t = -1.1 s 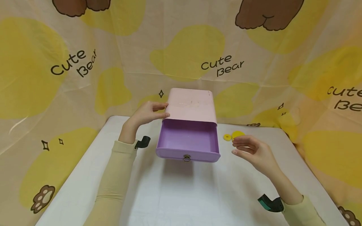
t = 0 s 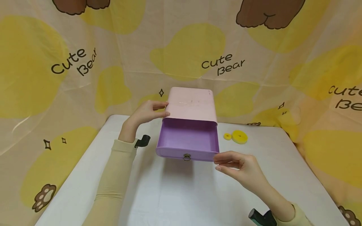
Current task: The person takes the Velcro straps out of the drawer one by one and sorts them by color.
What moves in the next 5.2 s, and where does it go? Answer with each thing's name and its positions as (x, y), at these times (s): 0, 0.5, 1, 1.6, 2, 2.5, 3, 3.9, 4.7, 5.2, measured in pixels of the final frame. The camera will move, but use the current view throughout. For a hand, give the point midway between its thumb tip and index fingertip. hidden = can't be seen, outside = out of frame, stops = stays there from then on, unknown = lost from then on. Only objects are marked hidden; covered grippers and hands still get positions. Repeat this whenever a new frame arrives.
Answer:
purple drawer with ring pull: (188, 142) (188, 142) (188, 142) (189, 142) (189, 139) (190, 136) (190, 132) (190, 127) (190, 124) (190, 124)
right hand: (214, 165) (196, 169) (189, 167) (186, 165) (188, 160) (189, 152) (189, 146) (189, 137) (188, 132) (188, 131)

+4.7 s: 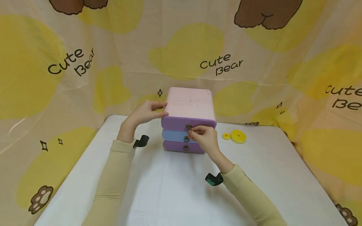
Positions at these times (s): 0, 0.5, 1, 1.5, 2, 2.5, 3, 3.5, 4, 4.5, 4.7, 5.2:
blue drawer with ring pull: (186, 136) (186, 136) (186, 136) (186, 136) (186, 136) (186, 137) (186, 136) (187, 137) (186, 138) (186, 141) (186, 142) (187, 144)
right hand: (187, 132) (187, 131) (189, 134) (189, 142) (184, 144) (183, 144) (184, 145) (184, 145) (183, 148) (183, 153) (183, 155) (184, 159)

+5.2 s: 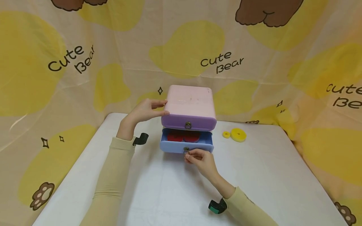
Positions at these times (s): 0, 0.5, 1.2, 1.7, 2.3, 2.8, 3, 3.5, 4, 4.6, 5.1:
blue drawer with ring pull: (187, 142) (186, 144) (186, 147) stops
right hand: (184, 157) (184, 161) (184, 167) (184, 170) (183, 173) (183, 174) (183, 173) (188, 173) (198, 172) (206, 155) (197, 143)

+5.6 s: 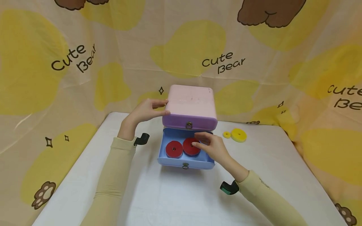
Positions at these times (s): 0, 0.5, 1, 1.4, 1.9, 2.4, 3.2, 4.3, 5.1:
larger red Velcro roll: (192, 146) (192, 146) (192, 146) (192, 146) (192, 147) (192, 147) (195, 148) (208, 146) (221, 145)
right hand: (191, 140) (189, 140) (189, 141) (188, 143) (188, 145) (189, 146) (191, 147) (205, 144) (218, 142)

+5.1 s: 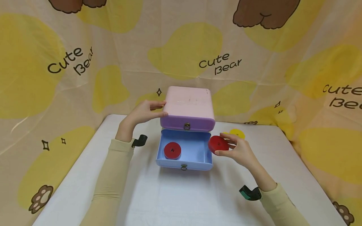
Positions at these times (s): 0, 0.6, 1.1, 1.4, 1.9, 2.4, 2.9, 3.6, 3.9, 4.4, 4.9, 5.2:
larger red Velcro roll: (218, 145) (225, 144) (228, 144) stops
right hand: (216, 143) (223, 142) (226, 142) (226, 141) (226, 142) (225, 142) (225, 141) (227, 142) (227, 142) (227, 142) stops

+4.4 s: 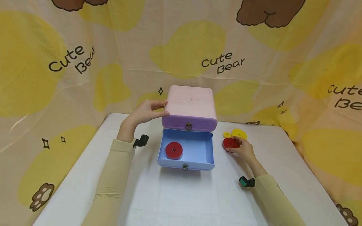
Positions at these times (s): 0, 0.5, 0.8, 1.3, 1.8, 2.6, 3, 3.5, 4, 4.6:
right hand: (229, 142) (232, 141) (231, 141) (227, 141) (220, 141) (202, 143) (194, 142) (185, 142) (177, 144) (172, 149)

